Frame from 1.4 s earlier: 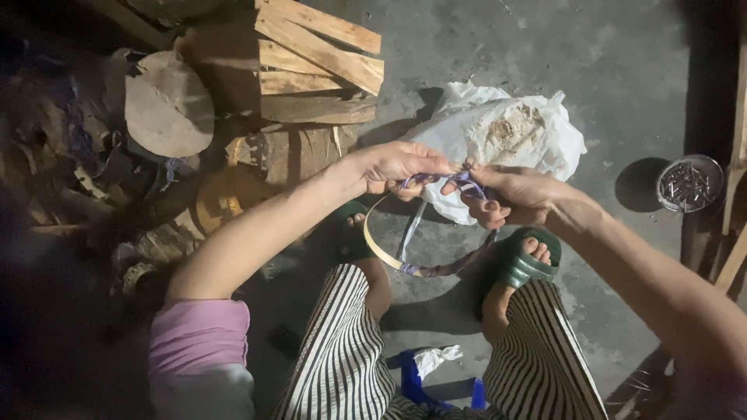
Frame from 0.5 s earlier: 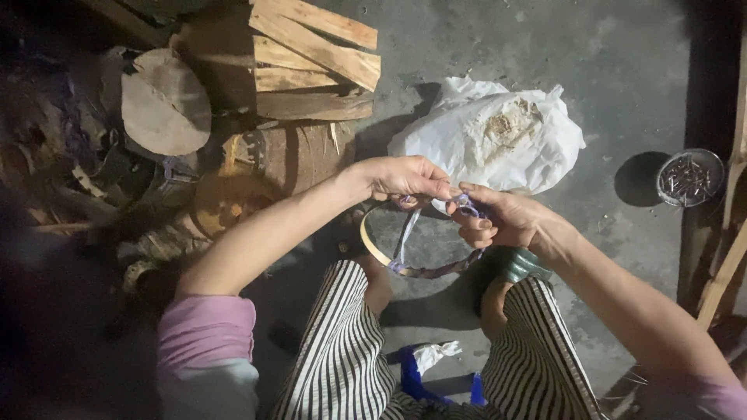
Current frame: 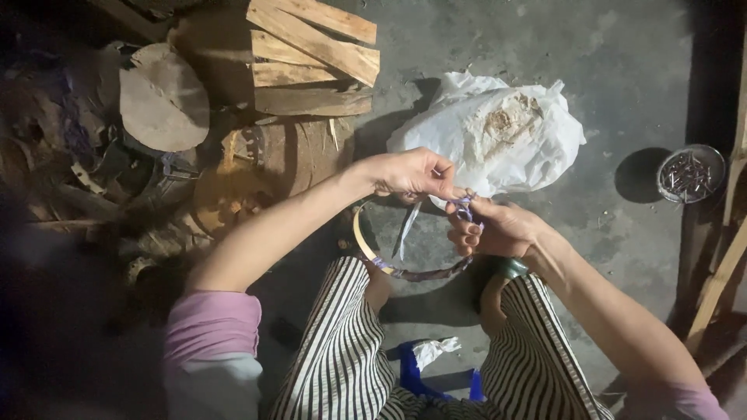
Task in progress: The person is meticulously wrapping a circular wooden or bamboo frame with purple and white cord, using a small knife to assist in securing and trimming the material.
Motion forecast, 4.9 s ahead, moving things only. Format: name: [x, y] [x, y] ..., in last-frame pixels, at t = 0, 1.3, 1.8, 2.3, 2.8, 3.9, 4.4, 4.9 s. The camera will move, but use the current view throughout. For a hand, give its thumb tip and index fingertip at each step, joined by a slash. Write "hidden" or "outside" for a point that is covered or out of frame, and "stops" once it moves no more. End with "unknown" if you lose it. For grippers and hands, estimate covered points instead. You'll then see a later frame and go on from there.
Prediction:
bamboo hoop wrapped with purple cord: [417, 234] [447, 193] [499, 174] [486, 186] [498, 174] [523, 159] [503, 179] [485, 185]
left hand: [456, 197]/[444, 193] [463, 88]/[467, 80] [401, 134]/[421, 142] [391, 144]/[411, 151] [357, 171]/[328, 127] [332, 137]/[325, 108] [380, 130]/[413, 123] [396, 142]/[406, 158]
right hand: [473, 197]/[448, 200] [533, 187]/[513, 178] [605, 189]/[601, 176] [587, 202]/[587, 185] [606, 196]/[604, 182] [637, 190]/[636, 173] [618, 200]/[620, 192] [590, 193]/[593, 185]

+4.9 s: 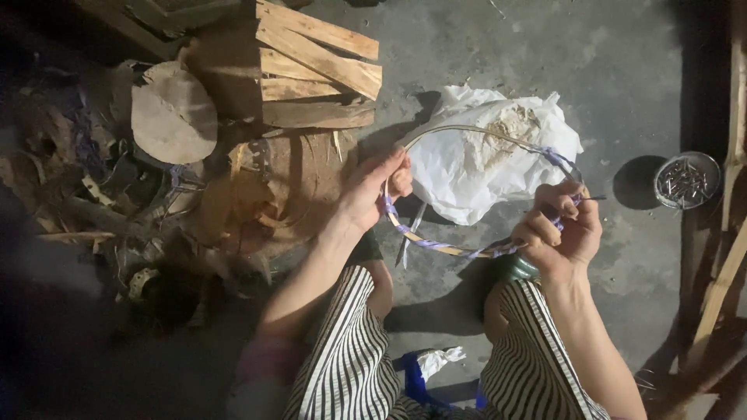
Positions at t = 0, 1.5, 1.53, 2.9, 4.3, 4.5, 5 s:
bamboo hoop wrapped with purple cord: [483, 191] [430, 232] [430, 232] [477, 177] [451, 190] [458, 187] [464, 198]
left hand: [397, 151]/[406, 166] [464, 184]/[466, 166] [464, 183]/[467, 168] [373, 143]/[393, 183] [363, 151]/[365, 189] [364, 146]/[371, 185] [361, 138]/[400, 151]
right hand: [585, 199]/[588, 191] [516, 208]/[501, 206] [516, 208]/[500, 205] [572, 205]/[568, 188] [536, 234]/[529, 219] [550, 227]/[547, 218] [563, 235]/[564, 217]

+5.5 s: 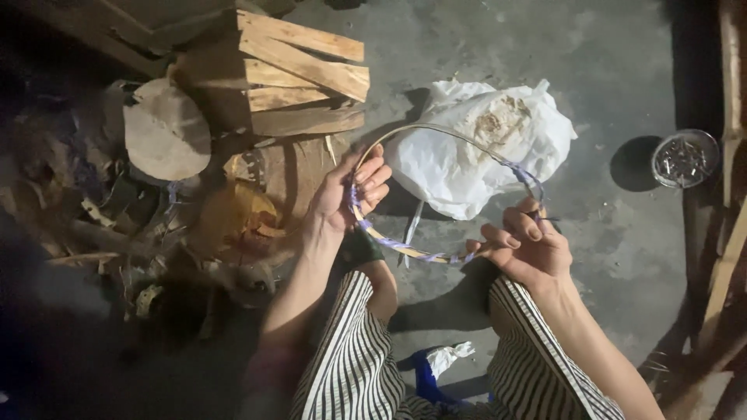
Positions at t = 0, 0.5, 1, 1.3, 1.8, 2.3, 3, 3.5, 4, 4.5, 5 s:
bamboo hoop wrapped with purple cord: [447, 192] [473, 159] [441, 164] [447, 160] [442, 144] [434, 149] [430, 154] [424, 161] stops
left hand: [359, 147]/[383, 147] [403, 163]/[405, 143] [441, 192]/[437, 186] [454, 170]/[439, 170] [437, 155]/[424, 154] [425, 158]/[415, 157] [418, 167]/[404, 167] [413, 185]/[401, 182] [415, 183]/[402, 181] [426, 182]/[412, 178] [428, 183]/[410, 177]
right hand: [546, 221]/[543, 208] [500, 188]/[492, 216] [450, 200]/[456, 230] [464, 177]/[463, 204] [445, 163]/[451, 145] [451, 157]/[452, 172] [448, 174]/[437, 173] [436, 182]/[435, 188] [443, 185]/[442, 191] [457, 185]/[456, 199] [453, 189]/[453, 196]

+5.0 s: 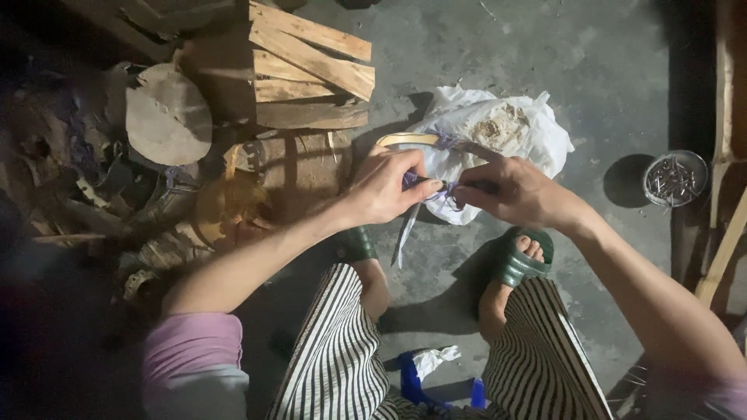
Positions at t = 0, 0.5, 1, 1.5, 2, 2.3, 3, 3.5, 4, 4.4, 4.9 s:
bamboo hoop wrapped with purple cord: [441, 165] [441, 163] [444, 163] [445, 162] [443, 163] [455, 156] [475, 139] [473, 145] [459, 146] [474, 143] [477, 127]
left hand: [437, 187]/[419, 180] [435, 191]/[421, 188] [441, 190]/[426, 185] [445, 187]/[429, 186] [445, 193]/[436, 175] [469, 167]/[461, 158] [468, 142]/[477, 132] [490, 157]/[492, 133] [484, 150]/[476, 114] [442, 130]/[441, 117] [412, 104]/[408, 84]
right hand: [463, 195]/[462, 201] [457, 196]/[452, 202] [462, 203]/[456, 203] [466, 198]/[455, 199] [460, 200]/[446, 198] [479, 171]/[465, 178] [504, 153]/[489, 150] [520, 154]/[510, 165] [512, 140]/[510, 157] [519, 151]/[508, 164] [579, 155]/[521, 119]

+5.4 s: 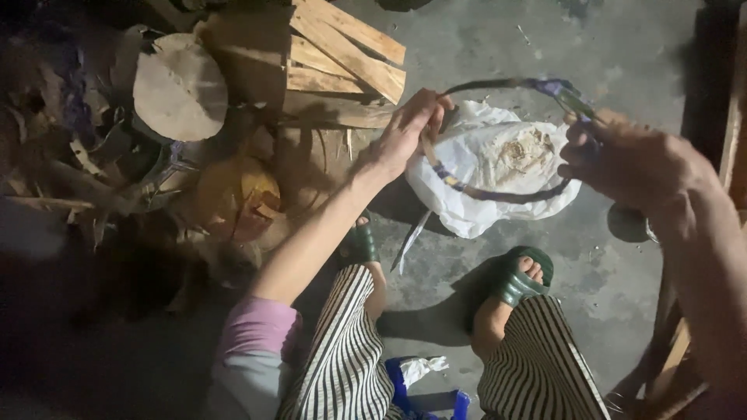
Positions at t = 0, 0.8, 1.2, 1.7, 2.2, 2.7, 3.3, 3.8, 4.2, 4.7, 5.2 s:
bamboo hoop wrapped with purple cord: [511, 141] [483, 183] [477, 186] [483, 185] [514, 173] [493, 182] [486, 193] [483, 191] [479, 196] [455, 188] [449, 180]
left hand: [431, 99]/[450, 111] [461, 111]/[456, 134] [457, 114]/[451, 135] [456, 117]/[455, 137] [448, 131]/[467, 121] [448, 142]/[474, 117] [490, 187]/[472, 202] [475, 187]/[458, 197] [472, 195]/[457, 196] [459, 198]/[451, 192] [465, 201]/[465, 198]
right hand: [612, 138]/[580, 133] [578, 192]/[567, 187] [562, 196]/[553, 191] [570, 194]/[559, 187] [596, 186]/[577, 187] [536, 196]/[521, 198] [507, 205]/[492, 206] [497, 203]/[481, 208] [498, 203]/[486, 232] [475, 203]/[463, 223] [487, 205]/[492, 226]

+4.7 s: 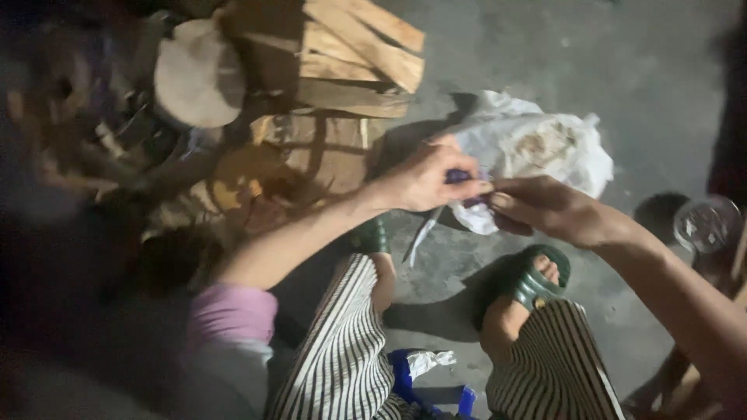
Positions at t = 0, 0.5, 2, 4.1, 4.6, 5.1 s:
bamboo hoop wrapped with purple cord: [479, 184] [473, 175] [502, 167] hidden hidden [506, 165]
left hand: [482, 194]/[473, 188] [488, 198]/[487, 196] [205, 137]/[195, 123] [250, 261]/[241, 256] [253, 270]/[247, 259] [202, 240]/[204, 239]
right hand: [498, 201]/[483, 220] [510, 205]/[513, 226] [545, 172]/[542, 198] unknown

